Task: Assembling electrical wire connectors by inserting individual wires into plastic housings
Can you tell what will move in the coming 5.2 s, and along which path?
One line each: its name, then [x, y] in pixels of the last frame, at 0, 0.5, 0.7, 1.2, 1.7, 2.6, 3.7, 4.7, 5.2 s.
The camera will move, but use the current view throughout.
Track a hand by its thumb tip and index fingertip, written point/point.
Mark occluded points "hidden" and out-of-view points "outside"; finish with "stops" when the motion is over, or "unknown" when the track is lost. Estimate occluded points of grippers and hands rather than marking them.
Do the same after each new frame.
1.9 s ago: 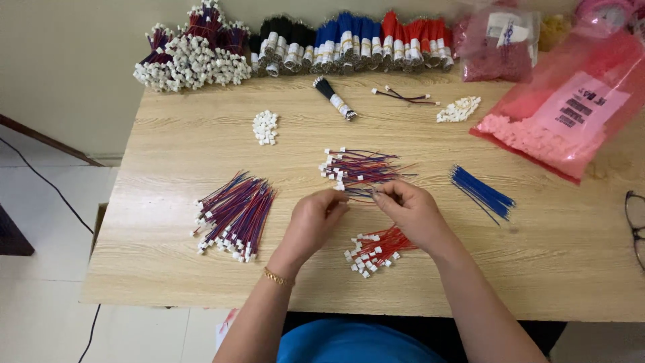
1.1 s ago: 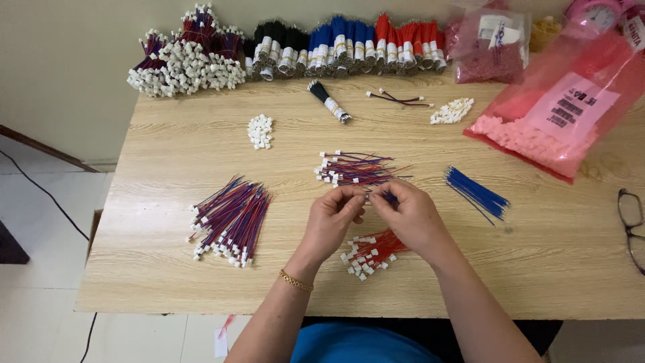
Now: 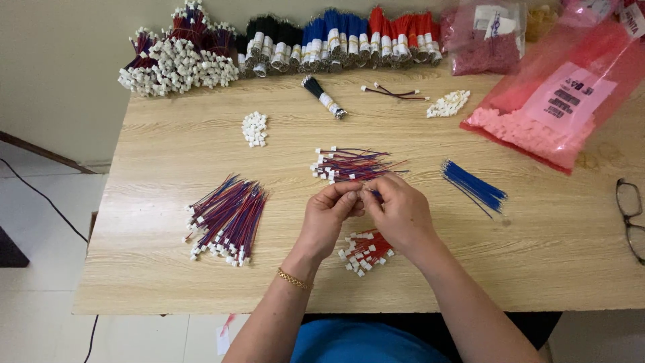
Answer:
red wire with white connector: hidden hidden hidden hidden [363, 230] [361, 191] stops
small bunch of blue wires: [377, 195] [377, 190] [377, 190] [407, 165] [389, 188] [382, 192] stops
left hand: [353, 194]/[359, 185] [350, 191]/[355, 184] [354, 192]/[360, 185] [334, 192]/[336, 177] [354, 230]/[353, 226] [356, 190]/[359, 187] [353, 191]/[351, 177] stops
right hand: [362, 193]/[367, 191] [363, 188]/[365, 188] [365, 188]/[368, 189] [398, 159]/[394, 163] [380, 188]/[379, 186] [369, 194]/[366, 191] [371, 190]/[372, 187] [370, 192]/[374, 192] [369, 192]/[374, 192]

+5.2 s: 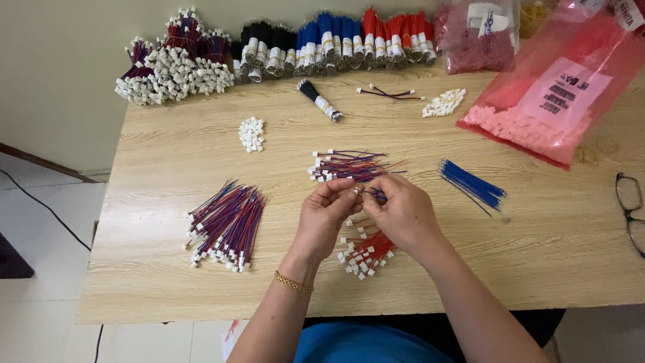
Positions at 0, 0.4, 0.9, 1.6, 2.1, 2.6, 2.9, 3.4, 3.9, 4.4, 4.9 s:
red wire with white connector: hidden hidden hidden hidden [375, 215] [359, 200] [359, 192] stops
small bunch of blue wires: [379, 196] [384, 195] [386, 193] [381, 194] [413, 181] [385, 195] [382, 193] stops
left hand: [354, 195]/[351, 181] [356, 194]/[355, 182] [358, 194]/[359, 184] [357, 194]/[358, 188] [351, 232]/[350, 212] [352, 205]/[351, 193] [350, 194]/[353, 186] stops
right hand: [366, 194]/[371, 195] [369, 193]/[373, 196] [371, 197]/[373, 199] [367, 196]/[369, 196] [403, 179]/[399, 176] [369, 196]/[370, 192] [366, 194]/[368, 189] [366, 196]/[370, 195] stops

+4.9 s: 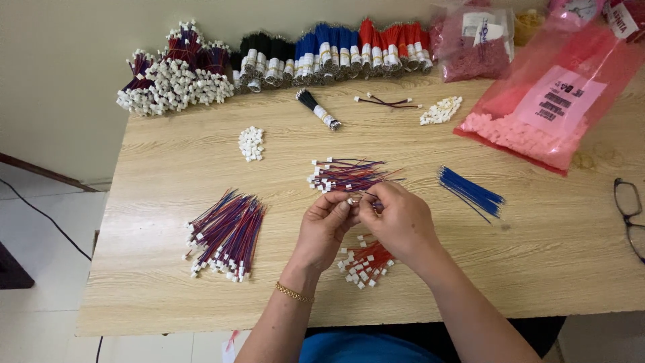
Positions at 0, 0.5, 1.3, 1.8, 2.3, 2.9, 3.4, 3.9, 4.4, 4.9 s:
red wire with white connector: hidden hidden hidden hidden hidden [371, 231] [359, 205] [352, 202] stops
small bunch of blue wires: [376, 205] [375, 205] [376, 203] [364, 198] [367, 192] [394, 209] [385, 205] [379, 203] stops
left hand: [346, 203]/[348, 197] [347, 205]/[350, 198] [351, 202]/[353, 194] [344, 200]/[347, 194] [339, 196]/[340, 190] [361, 237]/[360, 231] [353, 208]/[352, 197] [344, 201]/[350, 195] stops
right hand: [363, 203]/[368, 204] [362, 204]/[367, 205] [362, 203]/[368, 206] [350, 197]/[357, 201] [357, 185]/[355, 191] [380, 206]/[379, 203] [370, 203]/[370, 201] [364, 198]/[366, 199] stops

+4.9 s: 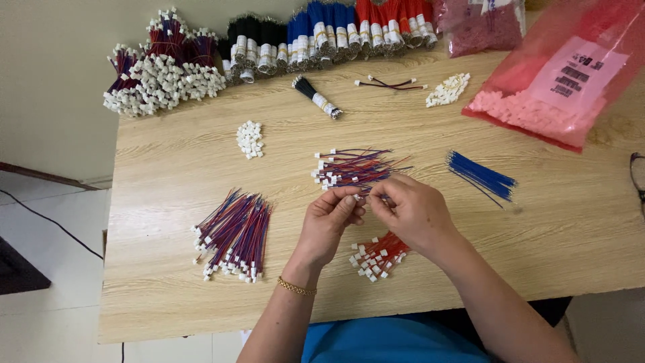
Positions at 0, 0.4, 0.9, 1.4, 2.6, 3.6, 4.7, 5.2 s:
red wire with white connector: hidden hidden hidden hidden hidden hidden [387, 204] [397, 165]
small bunch of blue wires: [386, 201] [385, 201] [386, 196] [385, 192] [387, 187] [496, 136] [491, 136] [419, 171]
left hand: [352, 198]/[359, 190] [353, 198]/[359, 191] [358, 196]/[362, 190] [356, 191]/[362, 185] [351, 185]/[356, 178] [367, 247]/[362, 232] [375, 211]/[377, 208] [396, 170]/[396, 164]
right hand: [371, 199]/[373, 198] [371, 200]/[374, 200] [371, 195]/[373, 199] [370, 192]/[371, 193] [373, 185]/[373, 184] [501, 144]/[502, 136] [491, 138]/[485, 144] [405, 168]/[397, 171]

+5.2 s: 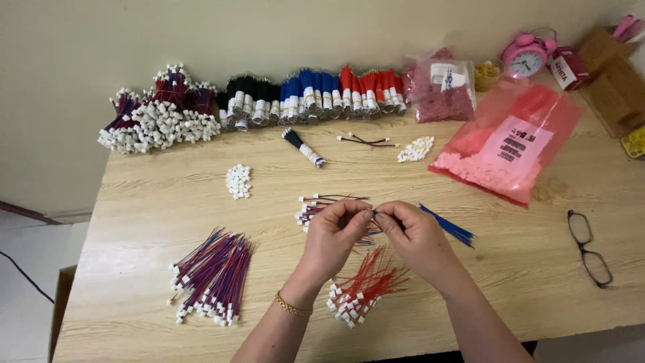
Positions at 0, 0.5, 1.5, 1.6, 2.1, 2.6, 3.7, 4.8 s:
red wire with white connector: [372, 212] [368, 213] [371, 217] [380, 223] [406, 253] [388, 240] [357, 217] [359, 220]
small bunch of blue wires: [391, 218] [389, 215] [401, 211] [415, 197] [484, 152] [396, 213] [387, 213] [382, 217]
left hand: [371, 216]/[372, 210] [364, 217]/[366, 211] [364, 217]/[363, 212] [363, 219]/[362, 214] [388, 243]/[391, 231] [370, 227]/[373, 222] [351, 217]/[349, 205] [351, 218]/[350, 207]
right hand: [379, 214]/[372, 216] [375, 213]/[372, 214] [387, 209]/[382, 212] [402, 192]/[399, 198] [466, 146]/[461, 153] [379, 220]/[380, 213] [374, 216]/[375, 215] [372, 222]/[376, 221]

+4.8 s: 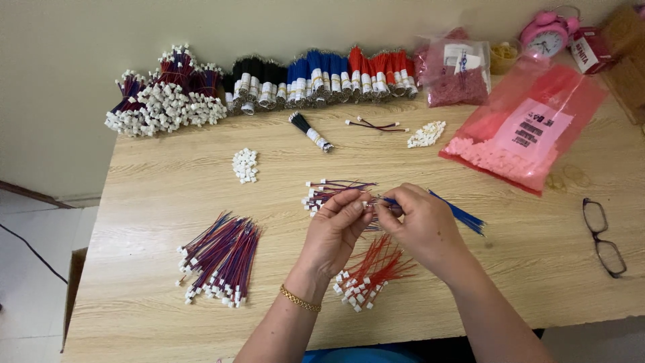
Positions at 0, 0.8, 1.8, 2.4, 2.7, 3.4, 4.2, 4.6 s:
red wire with white connector: [368, 206] [361, 207] [344, 214] hidden hidden hidden hidden hidden
red wire with white connector: hidden hidden [358, 231] [361, 218] [360, 215] stops
small bunch of blue wires: [391, 204] [378, 208] [383, 218] [380, 220] [379, 214] [382, 211] [377, 217] [384, 211]
left hand: [359, 205]/[358, 193] [355, 207]/[353, 197] [345, 233]/[349, 224] [357, 219]/[358, 214] [354, 213]/[357, 212] [347, 211]/[352, 204] [350, 212]/[349, 211] [349, 216]/[354, 208]
right hand: [380, 208]/[385, 207] [366, 206]/[369, 208] [370, 220]/[370, 216] [369, 223]/[366, 221] [367, 219]/[368, 220] [369, 211]/[371, 211] [366, 219]/[364, 213] [374, 212]/[378, 208]

